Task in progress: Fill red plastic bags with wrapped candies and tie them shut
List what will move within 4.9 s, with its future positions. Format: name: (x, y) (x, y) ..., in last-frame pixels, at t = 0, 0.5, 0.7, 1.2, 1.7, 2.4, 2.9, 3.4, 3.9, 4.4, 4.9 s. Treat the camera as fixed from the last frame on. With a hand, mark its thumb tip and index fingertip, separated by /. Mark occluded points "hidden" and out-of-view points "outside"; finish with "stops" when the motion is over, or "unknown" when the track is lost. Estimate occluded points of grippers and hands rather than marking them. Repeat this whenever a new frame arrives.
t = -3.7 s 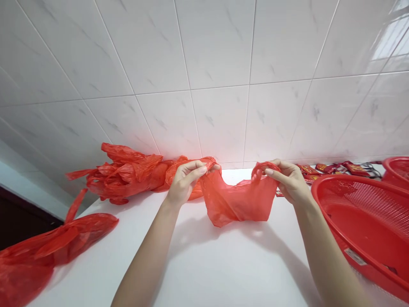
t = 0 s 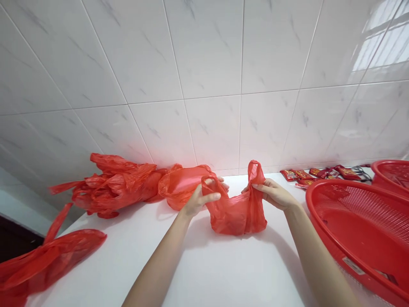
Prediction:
red plastic bag: (238, 211) (236, 212) (234, 211) (231, 211) (227, 210) (237, 222) (238, 223) (229, 220) (229, 214) (227, 215) (234, 215)
left hand: (222, 194)/(224, 184) (211, 177)/(215, 177) (199, 184)/(208, 177) (201, 178)/(200, 175) (208, 168)/(205, 165) (241, 176)/(239, 176) (244, 186)/(234, 198) (233, 178)/(232, 188) (229, 182)/(229, 177) (213, 188)/(212, 186) (247, 192)/(246, 176)
right hand: (252, 184)/(247, 191) (252, 187)/(245, 188) (252, 188)/(243, 187) (250, 184)/(244, 187) (253, 177)/(253, 180) (235, 195)/(248, 198) (242, 191)/(241, 190) (234, 193)/(239, 192) (241, 185)/(247, 194) (255, 204)/(263, 216) (246, 181)/(245, 193)

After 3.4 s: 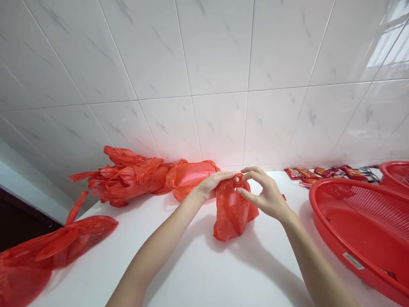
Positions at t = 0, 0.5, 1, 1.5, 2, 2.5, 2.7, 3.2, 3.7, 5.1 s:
left hand: (238, 172)/(236, 182) (233, 176)/(234, 172) (217, 182)/(217, 180) (251, 185)/(251, 170) (244, 174)/(248, 169) (235, 180)/(237, 166) (241, 182)/(240, 167) (230, 179)/(236, 165) (232, 181)/(238, 166) (240, 177)/(240, 182)
right hand: (239, 186)/(243, 186) (246, 179)/(251, 188) (258, 197)/(266, 209) (251, 174)/(250, 186) (238, 208)/(230, 185) (230, 196)/(237, 202) (228, 198)/(241, 201) (239, 188)/(239, 193) (236, 190)/(239, 196) (240, 180)/(244, 184)

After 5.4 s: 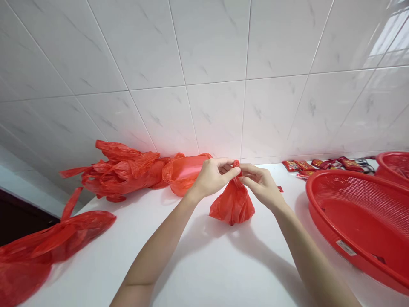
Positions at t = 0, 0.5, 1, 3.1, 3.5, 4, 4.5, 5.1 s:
red plastic bag: (233, 203) (239, 194) (241, 204) hidden (69, 253) stops
red plastic bag: (185, 174) (185, 174) (185, 174) (185, 174) (192, 174) (218, 174) (237, 199) (239, 195)
left hand: (239, 169)/(243, 171) (234, 194)/(230, 177) (241, 201)/(238, 183) unknown
right hand: (237, 176)/(230, 171) (244, 165)/(244, 172) (248, 168)/(252, 174) (250, 182)/(248, 177) (241, 198)/(235, 185) (236, 188)/(229, 171) (251, 177)/(248, 162) (248, 198)/(241, 199)

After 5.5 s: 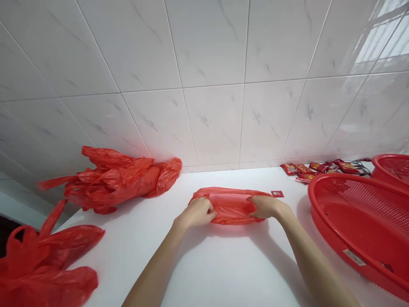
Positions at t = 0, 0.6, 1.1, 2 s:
red plastic bag: (231, 206) (231, 215) (231, 210) (231, 206)
left hand: (210, 215)/(204, 221) (217, 209)/(224, 214) (208, 213)/(218, 210) (202, 217)/(215, 211)
right hand: (253, 216)/(251, 211) (245, 213)/(232, 205) (250, 216)/(238, 199) (247, 214)/(244, 196)

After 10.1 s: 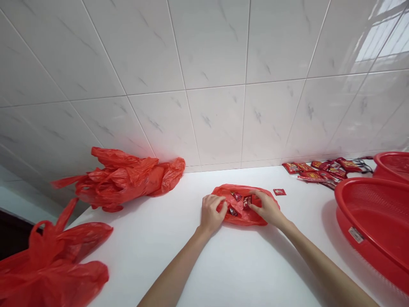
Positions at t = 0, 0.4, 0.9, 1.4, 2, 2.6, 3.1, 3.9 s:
left hand: (224, 204)/(227, 201) (231, 207)/(231, 206) (231, 203)/(229, 193) (242, 212)/(243, 200) stops
right hand: (250, 203)/(246, 195) (249, 206)/(246, 203) (257, 197)/(253, 197) (252, 203)/(250, 199) (248, 205)/(247, 202) (247, 205)/(252, 213) (247, 206)/(253, 216) (249, 203)/(252, 212)

